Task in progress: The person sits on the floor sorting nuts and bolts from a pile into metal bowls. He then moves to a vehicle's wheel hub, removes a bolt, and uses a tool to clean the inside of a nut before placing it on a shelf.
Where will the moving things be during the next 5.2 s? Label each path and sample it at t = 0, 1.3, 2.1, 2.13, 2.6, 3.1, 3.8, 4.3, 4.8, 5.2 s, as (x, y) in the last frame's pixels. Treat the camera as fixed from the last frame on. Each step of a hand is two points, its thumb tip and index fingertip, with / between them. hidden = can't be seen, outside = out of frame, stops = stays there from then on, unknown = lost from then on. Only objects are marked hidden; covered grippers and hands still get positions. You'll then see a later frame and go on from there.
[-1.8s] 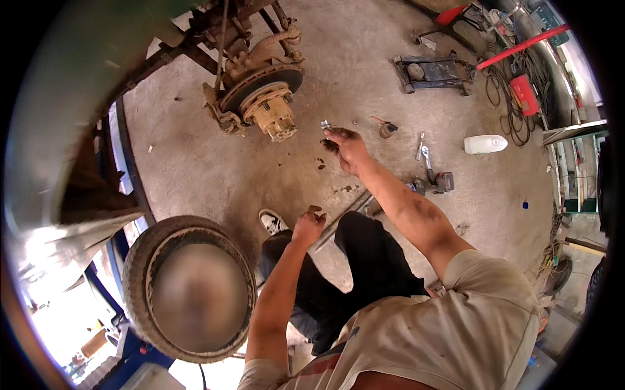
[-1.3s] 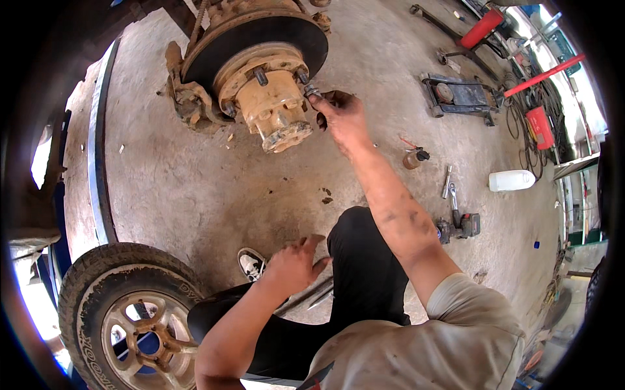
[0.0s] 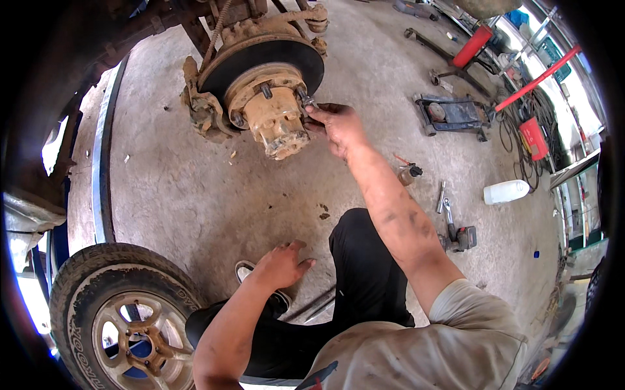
chrome lug nut: (308, 101) (308, 104) (307, 102) (307, 102) (307, 105) (307, 106) (309, 104) (307, 104) (307, 105) (326, 135)
left hand: (312, 262)/(301, 246) (308, 259)/(297, 245) (309, 256)/(297, 241) (309, 257)/(297, 241) (307, 257)/(296, 245) (309, 257)/(296, 239) (306, 257)/(300, 250) (309, 259)/(298, 240) (307, 257)/(298, 240) (303, 236)/(292, 222)
right hand: (309, 105)/(311, 108) (306, 107)/(310, 110) (313, 108)/(313, 107) (313, 107)/(313, 107) (313, 105)/(311, 107) (311, 104)/(309, 108) (314, 101)/(314, 106) (316, 100)/(313, 102) (313, 99)/(310, 103) (330, 132)/(327, 145)

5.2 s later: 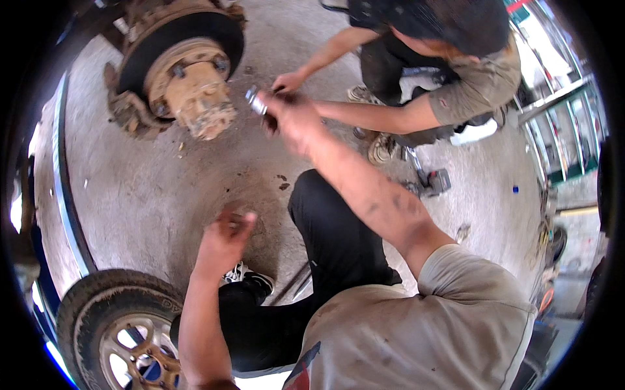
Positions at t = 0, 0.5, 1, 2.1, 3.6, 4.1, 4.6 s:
chrome lug nut: (256, 100) (244, 236) (252, 250) (261, 250) (272, 253) (275, 261) (279, 258)
chrome lug nut: hidden hidden hidden hidden hidden (349, 169) (357, 182)
left hand: (253, 216)/(242, 202) (234, 209)/(245, 222) (244, 233)/(255, 244) (276, 241)/(272, 246) (285, 247)/(278, 251) (287, 256)/(281, 256) (291, 255)/(285, 253)
right hand: (259, 95)/(259, 111) (301, 205)/(303, 199) (355, 182)/(359, 181) (344, 178)/(350, 168) (343, 177)/(344, 172) (348, 161)/(347, 165) (354, 165)/(356, 171)

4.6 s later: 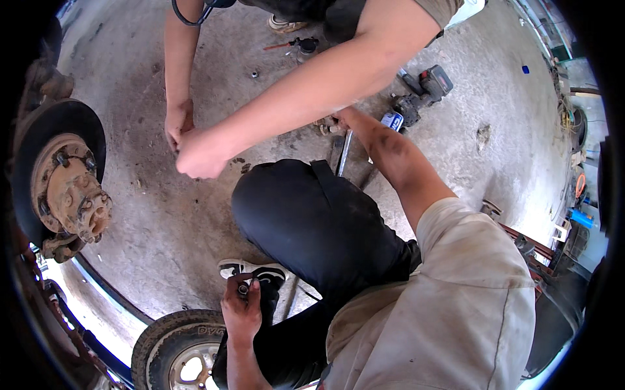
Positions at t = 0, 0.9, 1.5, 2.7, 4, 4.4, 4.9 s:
chrome lug nut: (243, 289) (243, 287) (244, 287) hidden (212, 264) (223, 290) (226, 296)
chrome lug nut: (332, 121) (333, 138) (324, 150) (340, 115) hidden hidden hidden
left hand: (254, 280)/(250, 278) (255, 280)/(248, 275) (255, 282)/(249, 277) (263, 274)/(256, 262) (212, 268)/(224, 249) (212, 295)/(227, 266) (214, 303)/(229, 273)
right hand: (320, 103)/(325, 109) (342, 120)/(328, 144) (334, 128)/(319, 147) (331, 116)/(340, 113) (320, 143)/(328, 134) (323, 144)/(330, 131) (322, 148)/(330, 132)

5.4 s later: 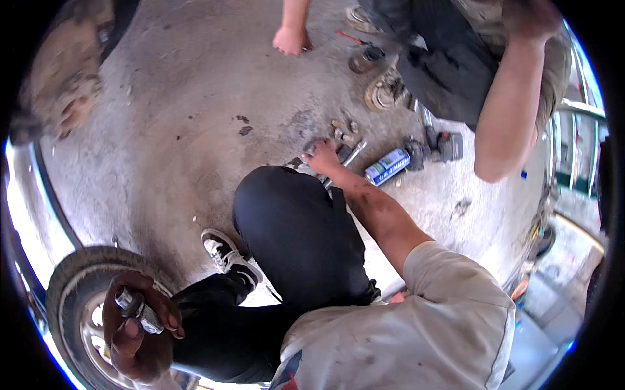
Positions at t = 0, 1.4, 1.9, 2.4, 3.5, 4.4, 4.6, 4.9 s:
chrome lug nut: (140, 310) (244, 178) (219, 151) hidden (225, 152) (247, 163) (260, 168) (277, 175)
left hand: (130, 312)/(145, 267) (254, 185)/(247, 176) (227, 163)/(220, 148) outside (245, 162)/(223, 139) (271, 181)/(241, 156) (279, 181)/(259, 170) (290, 186)/(275, 178)
right hand: (303, 155)/(317, 143) (337, 177)/(345, 174) (275, 119)/(276, 117) (271, 45)/(278, 54) (274, 47)/(278, 58) (278, 61)/(286, 60) (276, 65)/(285, 64) (263, 54)/(274, 54)

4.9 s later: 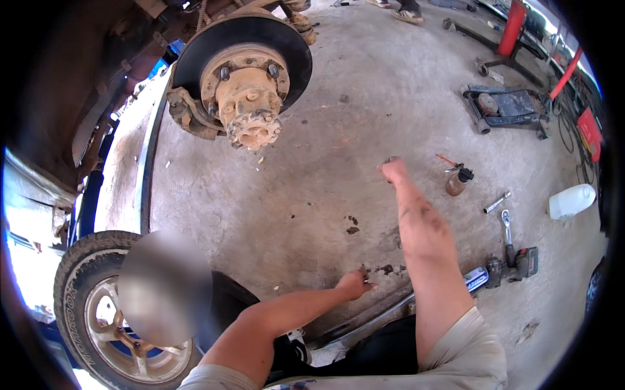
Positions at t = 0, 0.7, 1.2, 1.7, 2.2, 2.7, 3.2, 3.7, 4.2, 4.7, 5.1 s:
chrome lug nut: (365, 276) (382, 270) (394, 265) stops
chrome lug nut: hidden hidden hidden hidden hidden hidden hidden hidden (413, 198) (369, 158) (327, 166)
left hand: (374, 287)/(363, 278) (334, 290)/(327, 269) (341, 295)/(341, 276) (338, 306)/(339, 288) (341, 307)/(340, 288) (334, 304)/(345, 288) (332, 312)/(338, 302) (337, 317)/(332, 305) (342, 324)/(343, 306) (354, 324)/(352, 305) (346, 332)/(348, 314)
right hand: (377, 167)/(385, 169) (361, 162)/(369, 163) (373, 172)/(382, 172) (367, 171)/(374, 171) (368, 170)/(376, 169) (370, 170)/(378, 170) (376, 171)/(379, 174) (398, 194)/(410, 191) (404, 199)/(413, 198) (371, 134)/(358, 166) (339, 143)/(312, 165)

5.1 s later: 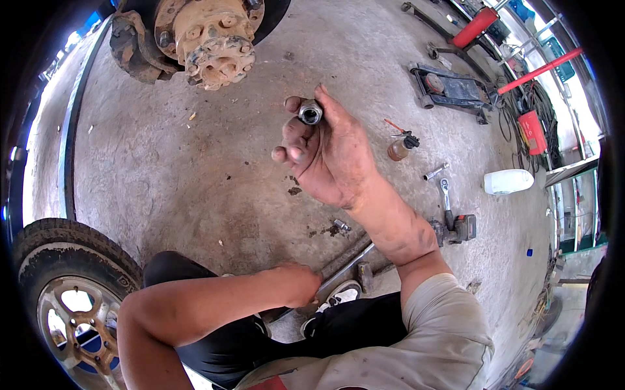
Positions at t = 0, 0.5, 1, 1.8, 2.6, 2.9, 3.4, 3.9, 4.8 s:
chrome lug nut: (311, 112) (300, 99) (255, 113) (199, 1) (203, 1) outside outside (203, 0) (210, 2)
left hand: (317, 301)/(311, 282) (311, 295)/(303, 275) (309, 280)/(301, 264) (356, 302)/(356, 285) (356, 306)/(351, 291) (355, 310)/(353, 294) (353, 316)/(351, 298) stops
right hand: (326, 88)/(294, 109) (337, 74)/(285, 93) (258, 92)/(267, 100) (189, 15)/outside (193, 8)/(234, 8) outside/(240, 12) outside/(252, 12) (192, 9)/outside outside/(231, 11)

